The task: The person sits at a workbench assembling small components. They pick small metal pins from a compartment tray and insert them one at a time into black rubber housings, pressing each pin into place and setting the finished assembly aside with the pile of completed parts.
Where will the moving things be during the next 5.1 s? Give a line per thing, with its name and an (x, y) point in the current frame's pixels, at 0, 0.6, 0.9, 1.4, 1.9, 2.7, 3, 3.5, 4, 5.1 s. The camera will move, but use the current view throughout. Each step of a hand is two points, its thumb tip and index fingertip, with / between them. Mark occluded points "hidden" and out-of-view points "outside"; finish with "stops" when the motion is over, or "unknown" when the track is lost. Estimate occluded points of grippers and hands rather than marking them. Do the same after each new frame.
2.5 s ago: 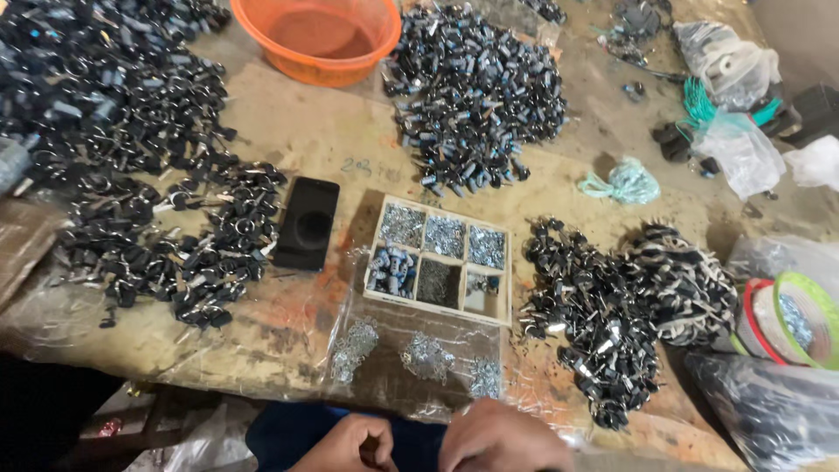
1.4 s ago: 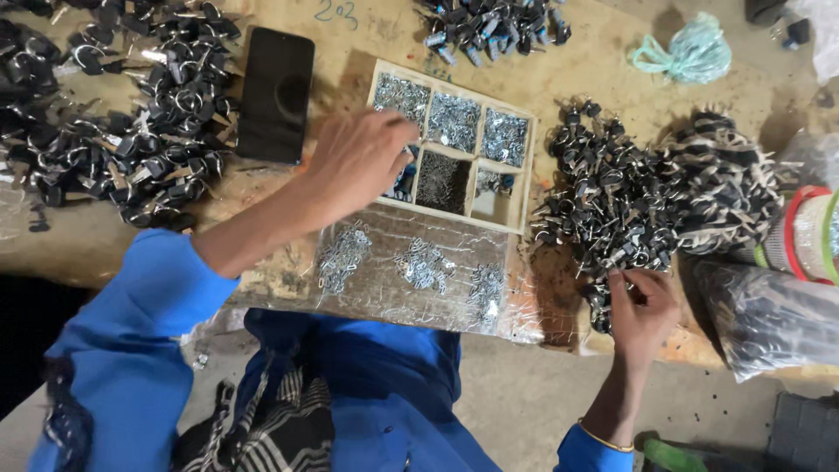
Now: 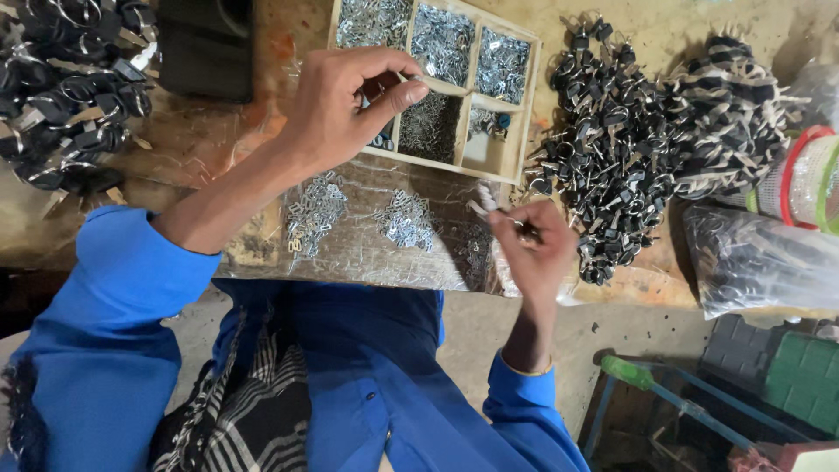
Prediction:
blue-capped metal lock cylinder: (408, 79) (422, 92) stops
black-headed keys on a ring: (514, 226) (461, 210) (476, 217) (489, 223) (465, 193) (453, 195) stops
left hand: (432, 86)/(430, 73) (418, 94)/(420, 80) (415, 96)/(418, 84) (418, 99)/(418, 86) (425, 94)/(427, 79) (418, 93)/(421, 81) (426, 92)/(429, 79) (413, 96)/(417, 87) (413, 99)/(417, 89) (409, 103)/(413, 84)
right hand: (496, 214)/(510, 214) (452, 259)/(455, 238) (473, 247)/(477, 232) (500, 232)/(504, 232) (463, 205)/(475, 194) (403, 269)/(436, 220) (372, 290)/(409, 229) (416, 267)/(450, 218) (524, 262)/(530, 250) (471, 249)/(472, 236)

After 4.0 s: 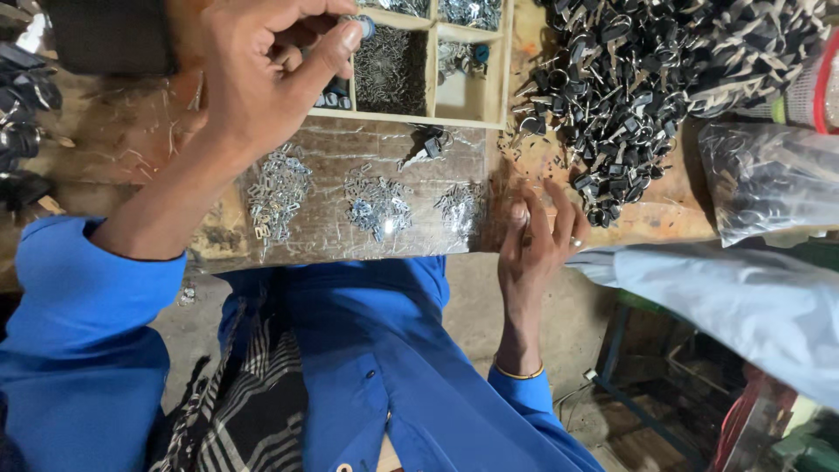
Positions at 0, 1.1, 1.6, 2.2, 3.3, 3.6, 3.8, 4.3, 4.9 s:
blue-capped metal lock cylinder: (362, 26) (356, 25) (364, 37) (364, 35) (367, 50) (366, 54) (366, 56) (369, 49) (370, 56)
left hand: (347, 31)/(351, 16) (345, 37)/(346, 11) (357, 56)/(361, 18) (357, 55)/(357, 14) (368, 71)/(358, 41) stops
right hand: (515, 206)/(521, 191) (452, 200)/(451, 186) (403, 87)/(406, 72) (400, 66)/(402, 47) (393, 60)/(386, 40) (388, 58)/(382, 40) (383, 60)/(379, 40) (390, 55)/(388, 40) (393, 55)/(389, 47)

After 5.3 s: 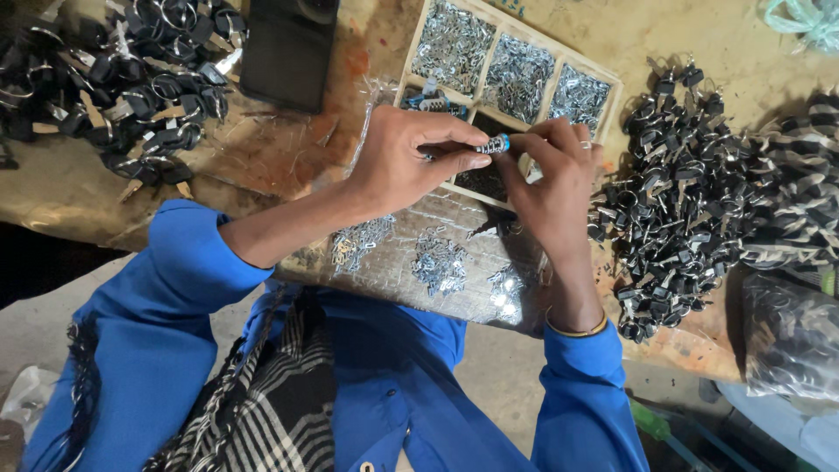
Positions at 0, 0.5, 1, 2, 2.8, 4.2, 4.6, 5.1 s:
right hand: (500, 159)/(508, 150) (505, 153)/(511, 146) (506, 158)/(516, 143) (495, 164)/(499, 146) (500, 159)/(501, 144) (499, 157)/(495, 142) (518, 148)/(529, 134) (509, 152)/(511, 140)

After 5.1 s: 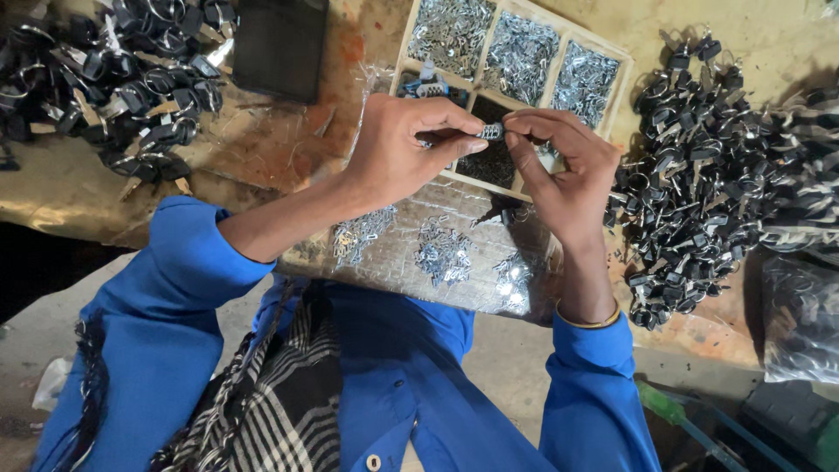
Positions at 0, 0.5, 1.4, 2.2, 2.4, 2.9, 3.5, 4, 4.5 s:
blue-capped metal lock cylinder: (489, 131) (489, 132) (493, 133) (439, 247) (414, 283) (406, 292) (405, 291) (396, 291) (334, 289)
left hand: (481, 143)/(480, 125) (480, 144)/(480, 128) (481, 141)/(482, 125) (422, 252)/(421, 237) (400, 291)/(399, 269) (398, 305)/(392, 290) (394, 306)/(392, 288) (387, 305)/(383, 290) (329, 305)/(320, 291)
right hand: (512, 135)/(513, 123) (505, 137)/(509, 124) (527, 186)/(532, 175) (461, 317)/(491, 284) (455, 321)/(487, 287) (453, 320)/(457, 316) (418, 302)/(441, 278) (403, 304)/(401, 296) (368, 310)/(382, 280)

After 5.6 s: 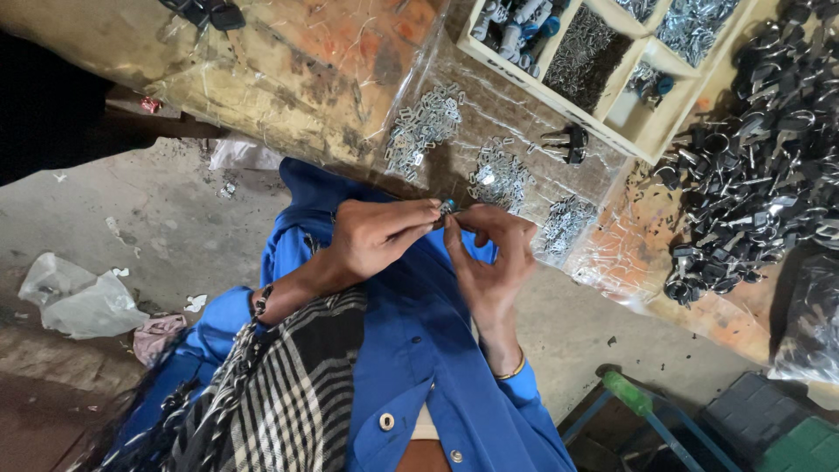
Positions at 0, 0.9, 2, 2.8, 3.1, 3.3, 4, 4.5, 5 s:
blue-capped metal lock cylinder: (446, 208) (450, 211) (447, 209) (452, 207) (448, 205) (408, 192) (416, 193) (361, 173) (397, 192)
left hand: (431, 224)/(431, 209) (440, 227)/(439, 206) (434, 220)/(434, 203) (438, 222)/(436, 201) (427, 222)/(432, 206) (394, 208)/(390, 191) (402, 211)/(398, 191) (349, 187)/(344, 175) (386, 204)/(383, 185)
right hand: (450, 221)/(469, 217) (466, 226)/(473, 213) (506, 248)/(521, 236) (462, 223)/(487, 215) (449, 224)/(459, 220) (423, 216)/(434, 189) (421, 204)/(432, 189) (398, 207)/(398, 186) (432, 197)/(448, 168)

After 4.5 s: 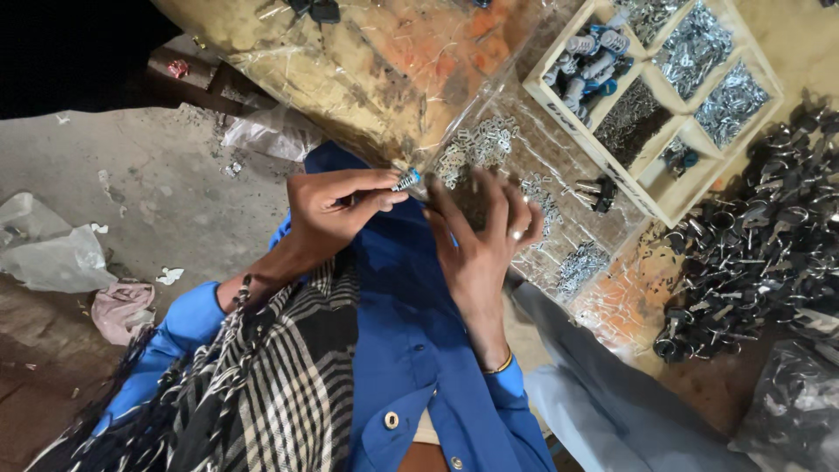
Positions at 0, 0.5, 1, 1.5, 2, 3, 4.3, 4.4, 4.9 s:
blue-capped metal lock cylinder: (405, 181) (435, 205) (453, 214) (460, 223) (465, 245) (483, 246) (503, 254) (501, 250) hidden
black-headed keys on a ring: (599, 193) (599, 193) (599, 193) (599, 193) (599, 193) (599, 193) (523, 262) (524, 259) hidden
left hand: (391, 191)/(390, 179) (422, 214)/(424, 196) (441, 227)/(440, 207) (439, 240)/(445, 226) (458, 248)/(462, 234) (472, 245)/(429, 221) (494, 244)/(451, 222) (487, 246)/(445, 221) (470, 300)/(460, 270)
right hand: (433, 219)/(442, 199) (465, 216)/(488, 193) (469, 235)/(473, 224) (455, 242)/(484, 213) (466, 259)/(480, 236) (532, 249)/(541, 247) (513, 270)/(534, 261) (500, 266)/(520, 259) (802, 232)/outside

